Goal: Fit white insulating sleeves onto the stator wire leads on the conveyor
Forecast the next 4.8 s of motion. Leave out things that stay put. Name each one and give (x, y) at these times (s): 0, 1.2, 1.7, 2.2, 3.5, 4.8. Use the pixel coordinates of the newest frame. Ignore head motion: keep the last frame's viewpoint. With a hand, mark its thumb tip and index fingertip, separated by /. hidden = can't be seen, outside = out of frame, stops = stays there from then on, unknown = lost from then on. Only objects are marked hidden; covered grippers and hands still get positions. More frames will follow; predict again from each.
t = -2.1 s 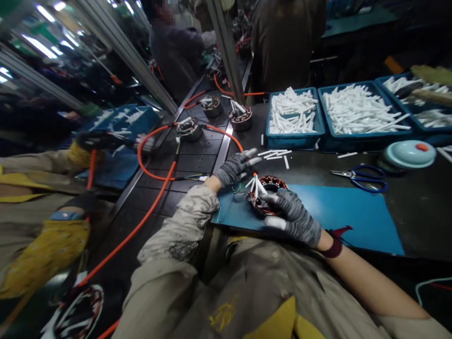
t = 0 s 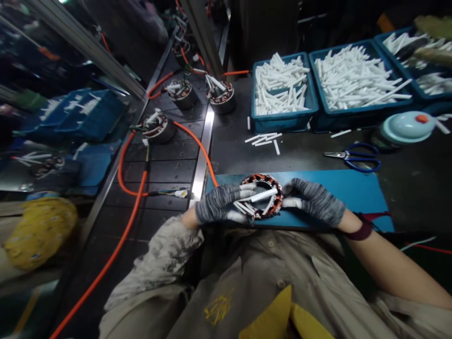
copper-wound stator with orange cable: (261, 196) (252, 194) (252, 194) (250, 194) (244, 187) (244, 187)
white insulating sleeve: hidden (286, 199) (273, 196) (269, 192) (268, 171) (270, 173)
white insulating sleeve: hidden hidden hidden hidden (295, 157) (266, 198)
left hand: (243, 218)/(255, 190) (241, 222)/(254, 211) (250, 210)/(259, 196) (250, 210)/(256, 195) (258, 203)/(259, 191) (251, 199)/(256, 189)
right hand: (280, 198)/(281, 193) (293, 203)/(274, 198) (283, 189)/(280, 208) (274, 182)/(277, 210) (292, 162)/(292, 152) (262, 190)/(259, 207)

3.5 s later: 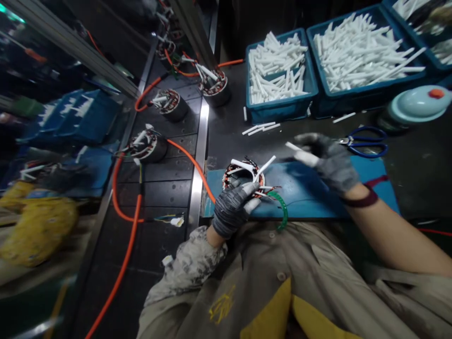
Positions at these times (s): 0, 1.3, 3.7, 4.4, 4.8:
copper-wound stator with orange cable: (243, 183) (243, 182) (153, 152) stops
copper-wound stator with orange cable: hidden hidden (204, 184) (246, 188) (243, 194)
white insulating sleeve: (295, 148) (265, 192) hidden hidden hidden
left hand: (257, 198)/(258, 185) (250, 194)/(255, 184) (210, 193)/(204, 175) (198, 183)/(193, 175) unknown
right hand: (291, 154)/(291, 143) (260, 184)/(258, 202) (287, 189)/(282, 187) (263, 196)/(249, 187) (269, 189)/(260, 177)

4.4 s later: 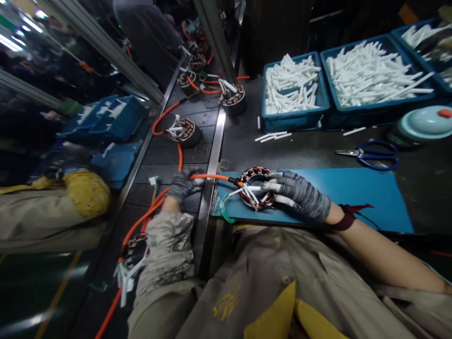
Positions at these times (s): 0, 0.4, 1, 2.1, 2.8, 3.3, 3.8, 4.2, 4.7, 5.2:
white insulating sleeve: hidden hidden hidden hidden (283, 140) (305, 181) (281, 186) (279, 184) (279, 169) (280, 170)
white insulating sleeve: hidden hidden hidden hidden hidden (276, 132) (276, 132) (276, 132) (274, 133) (289, 139)
right hand: (273, 196)/(260, 188) (279, 190)/(270, 179) (269, 187)/(263, 182) (282, 194)/(282, 186) (282, 141)/(283, 136) (299, 179)/(294, 174) (284, 185)/(282, 192) (283, 181)/(279, 181) (281, 139)/(278, 137) (288, 145)/(289, 138)

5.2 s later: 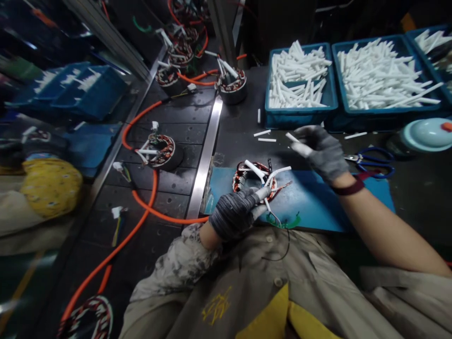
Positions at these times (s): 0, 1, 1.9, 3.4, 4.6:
copper-wound stator with orange cable: (254, 184) (254, 185) (248, 188) (242, 181) (233, 169)
blue-handled scissors: (368, 162) (368, 162) (368, 162) (368, 162) (358, 158)
white insulating sleeve: (294, 139) (287, 189) (281, 185) hidden hidden
left hand: (264, 205)/(269, 188) (264, 206)/(258, 185) (261, 207)/(258, 195) (232, 174)/(235, 162) (210, 162)/(217, 155)
right hand: (291, 145)/(292, 138) (303, 180)/(290, 186) (330, 197)/(327, 193) (258, 168)/(256, 157) (358, 158)/(359, 151)

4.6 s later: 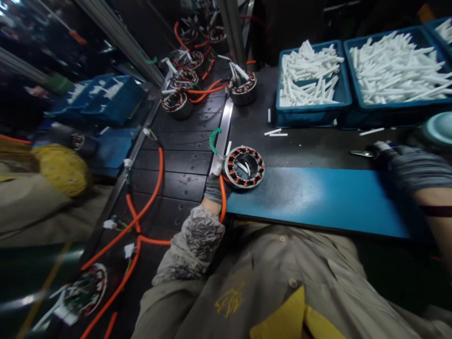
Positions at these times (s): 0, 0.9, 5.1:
copper-wound stator with orange cable: (244, 167) (241, 167) (180, 109)
copper-wound stator with orange cable: (86, 290) (86, 290) (274, 187)
blue-handled scissors: (374, 154) (262, 171) (379, 184)
left hand: (223, 159)/(228, 153) (223, 158)/(232, 154) (230, 203)/(228, 181)
right hand: (374, 154)/(375, 148) (263, 173)/(260, 160) (298, 195)/(286, 178)

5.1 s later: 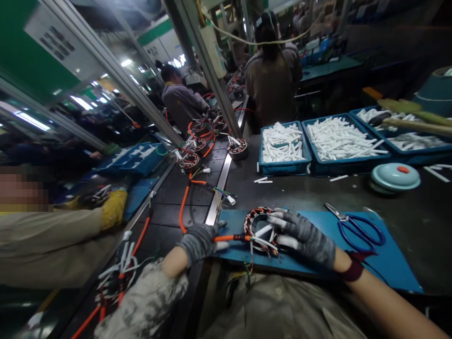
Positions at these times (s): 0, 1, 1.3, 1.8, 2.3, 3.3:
copper-wound stator with orange cable: (263, 230) (265, 234) (265, 233) (264, 235) (254, 224) (254, 225)
white insulating sleeve: (261, 180) (261, 180) (261, 180) (261, 180) (262, 181) (276, 213)
left hand: (224, 247)/(224, 225) (261, 236)/(263, 242) (267, 235)/(261, 237) (254, 262)/(257, 238) (263, 240)/(259, 216) (254, 242)/(260, 229)
right hand: (280, 236)/(266, 220) (266, 235)/(262, 232) (267, 234)/(259, 227) (283, 242)/(281, 228) (262, 184)/(262, 179) (279, 218)/(275, 210)

